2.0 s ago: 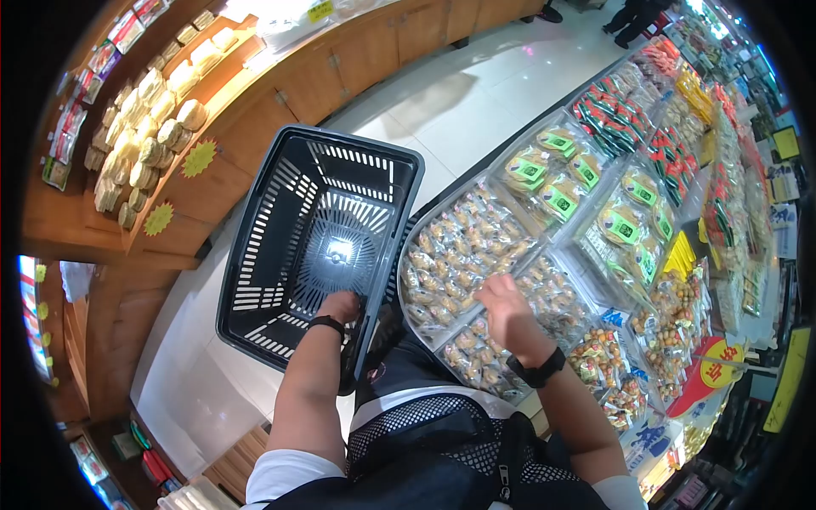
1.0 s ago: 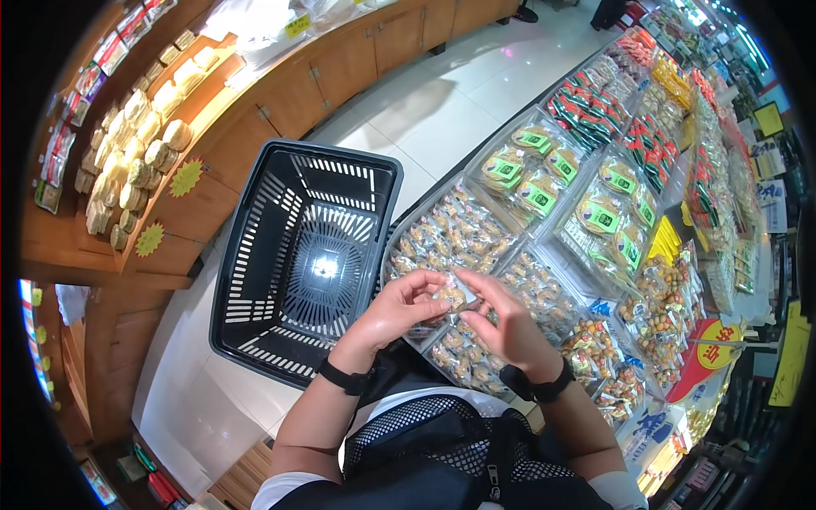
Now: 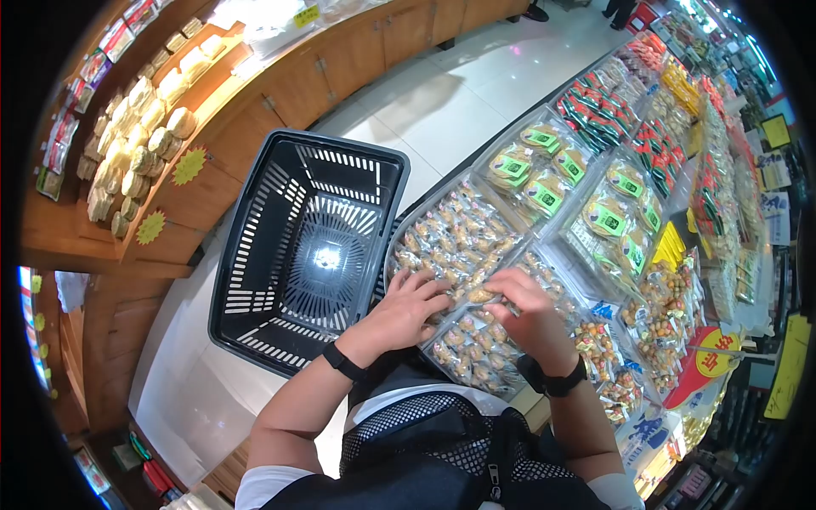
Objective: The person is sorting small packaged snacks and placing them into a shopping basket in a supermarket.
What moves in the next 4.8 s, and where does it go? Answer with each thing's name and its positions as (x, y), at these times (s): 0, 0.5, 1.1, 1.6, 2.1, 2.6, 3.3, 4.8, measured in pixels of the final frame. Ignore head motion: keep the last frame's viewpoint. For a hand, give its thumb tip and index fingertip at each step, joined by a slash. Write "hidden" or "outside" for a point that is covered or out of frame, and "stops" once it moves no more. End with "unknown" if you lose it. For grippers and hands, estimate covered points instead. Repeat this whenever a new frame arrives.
small clear-wrapped pastry: (481, 292) (450, 312) (440, 314) (438, 314) hidden hidden hidden hidden
left hand: (432, 328)/(449, 305) (427, 321)/(433, 310) (427, 318)/(435, 305) (430, 316)/(435, 305) (430, 318)/(436, 304) (334, 362)/(334, 352) (302, 419)/(298, 411) (331, 331)/(339, 322)
right hand: (491, 307)/(493, 290) (463, 326)/(455, 316) (452, 326)/(451, 315) (446, 325)/(443, 315) (446, 324)/(445, 318) outside outside (337, 366)/(356, 367)

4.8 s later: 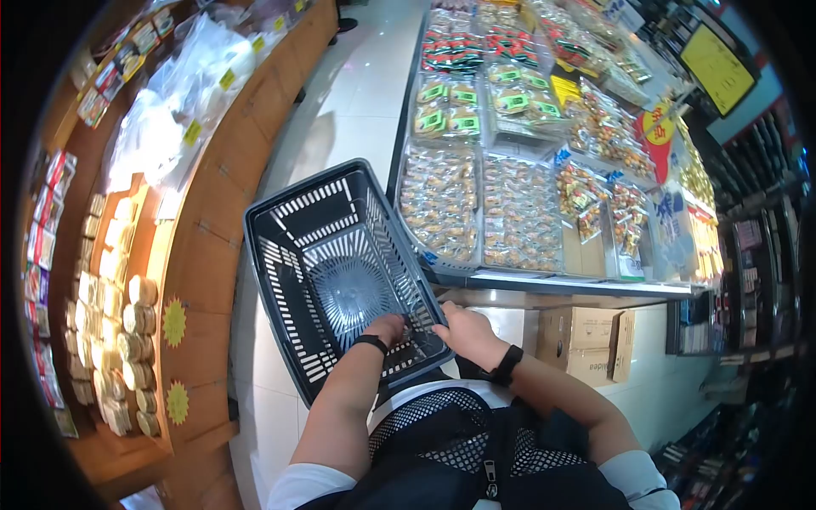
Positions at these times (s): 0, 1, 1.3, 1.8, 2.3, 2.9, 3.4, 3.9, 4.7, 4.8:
small clear-wrapped pastry: hidden (345, 311) (409, 313) (557, 228) (558, 218) (494, 227) (483, 226) (469, 219) (477, 242) hidden
left hand: (400, 338)/(399, 328) (333, 331)/(330, 330) (388, 325)/(386, 327) (463, 271)/(460, 265) (469, 254)/(462, 244) (463, 249)/(457, 240) (458, 249)/(454, 237) (460, 249)/(453, 234) (455, 246)/(454, 238) (454, 246)/(452, 239)
right hand: (436, 328)/(448, 317) (427, 323)/(439, 305) (430, 325)/(423, 297) (559, 234)/(549, 223) (562, 223)/(555, 206) (505, 233)/(484, 221) (496, 235)/(477, 218) (487, 218)/(464, 201) (484, 244)/(477, 238) (482, 241)/(476, 239)

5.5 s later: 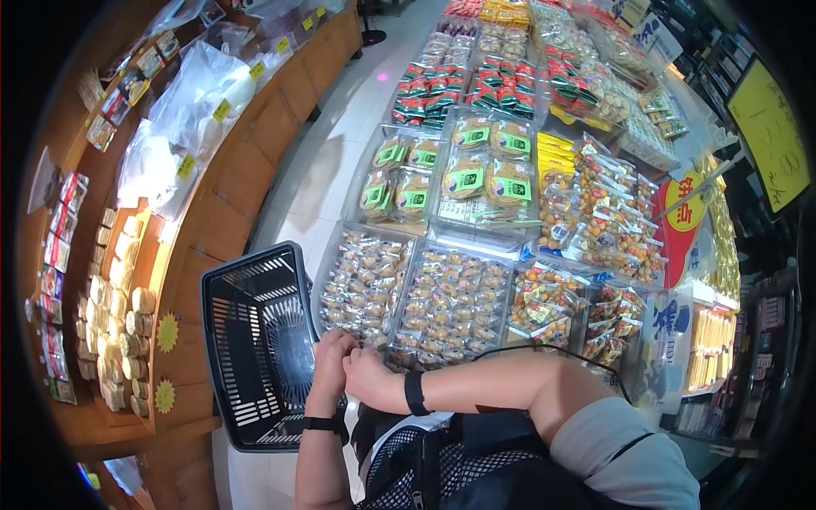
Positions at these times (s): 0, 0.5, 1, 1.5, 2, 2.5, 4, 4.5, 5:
black plastic shopping basket: (264, 347) (264, 347) (264, 347) (264, 347) (291, 349) (282, 349) (288, 484) (324, 503) (362, 482)
round black stool with chrome legs: hidden hidden hidden hidden (374, 397) (348, 371) (318, 406) (369, 431) (408, 422)
left hand: (358, 354)/(355, 351) (355, 356)/(355, 351) (361, 363)/(354, 357) (243, 377)/(236, 371) (233, 392)/(228, 378) (232, 396)/(229, 381) outside outside outside
right hand: (366, 382)/(365, 375) (362, 377)/(361, 373) (447, 312)/(448, 309) (380, 425)/(384, 418) (364, 396)/(358, 398) (346, 366)/(337, 367) (348, 429)/(345, 428) (400, 454)/(394, 448) (444, 444)/(440, 442)

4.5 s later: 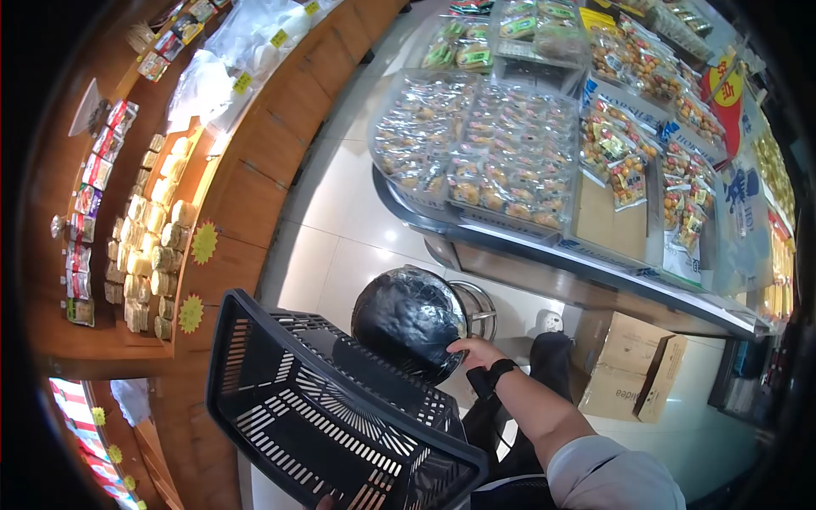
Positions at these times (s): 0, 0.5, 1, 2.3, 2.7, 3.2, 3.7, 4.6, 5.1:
black plastic shopping basket: (338, 414) (390, 384) (423, 366) (438, 329) (443, 324) (446, 318) (449, 319) (465, 317) (465, 317)
round black stool with chrome legs: (413, 324) (463, 316) (481, 309) (580, 307) (580, 307) hidden hidden hidden hidden
left hand: (328, 497)/(323, 487) (373, 473)/(364, 461) (416, 453)/(398, 435) (439, 405)/(443, 404) (479, 408)/(459, 397) (483, 408)/(464, 403) (482, 406)/(444, 416) (671, 229)/(661, 206) (656, 200)/(618, 179)
right hand: (450, 349)/(443, 344) (506, 342)/(501, 342) (517, 341)/(510, 336) (656, 280)/(655, 273) (655, 276)/(658, 274) (658, 282)/(660, 277) (764, 233)/(757, 212) (638, 159)/(634, 155) (650, 177)/(644, 166)

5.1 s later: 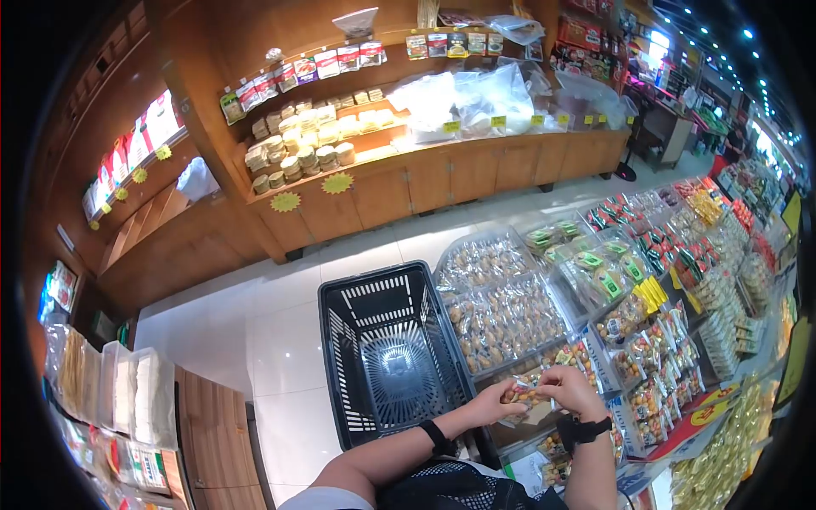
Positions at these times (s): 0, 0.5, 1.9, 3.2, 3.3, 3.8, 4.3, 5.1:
clear packet of colorful round snacks: (525, 393) (512, 400) (494, 407) (496, 407) (489, 398) (404, 375) (435, 399) (436, 400)
left hand: (526, 407)/(523, 380) (514, 414)/(515, 400) (504, 411)/(504, 401) (503, 411)/(506, 399) (491, 398)/(494, 388) (409, 362)/(398, 360) (443, 394)/(428, 383) (493, 377)/(495, 375)
right hand: (538, 395)/(543, 388) (553, 385)/(575, 368) (562, 385)/(574, 378) (518, 382)/(520, 380) (516, 377)/(516, 381) (486, 409)/(490, 418) (485, 412)/(489, 421) (500, 400)/(503, 407)

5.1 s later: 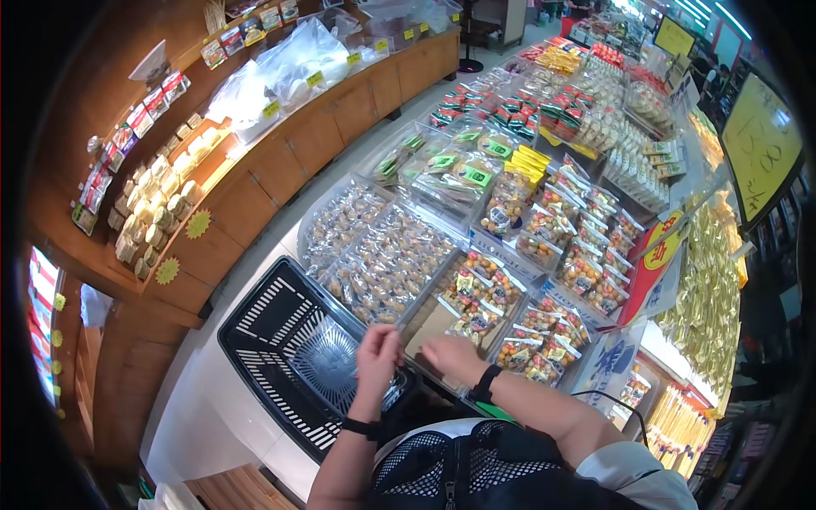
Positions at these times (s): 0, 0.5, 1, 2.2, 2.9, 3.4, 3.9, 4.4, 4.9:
clear packet of colorful round snacks: (474, 326) (474, 326) (436, 329) (428, 333) (423, 336) (423, 336) (387, 334) (322, 370) (363, 390)
left hand: (395, 333)/(396, 330) (425, 345)/(425, 340) (429, 348)/(413, 323) (427, 348)/(425, 340) (424, 348)/(421, 338) (423, 351)/(419, 335) (384, 359)/(382, 336) (329, 369)/(331, 371) (364, 395)/(358, 393)
right hand: (422, 348)/(432, 351) (479, 284)/(485, 282) (443, 309)/(446, 308) (485, 313)/(488, 307) (482, 319)/(480, 319) (469, 301)/(469, 298) (426, 321)/(429, 325) (404, 372)/(417, 367) (404, 373)/(417, 367)

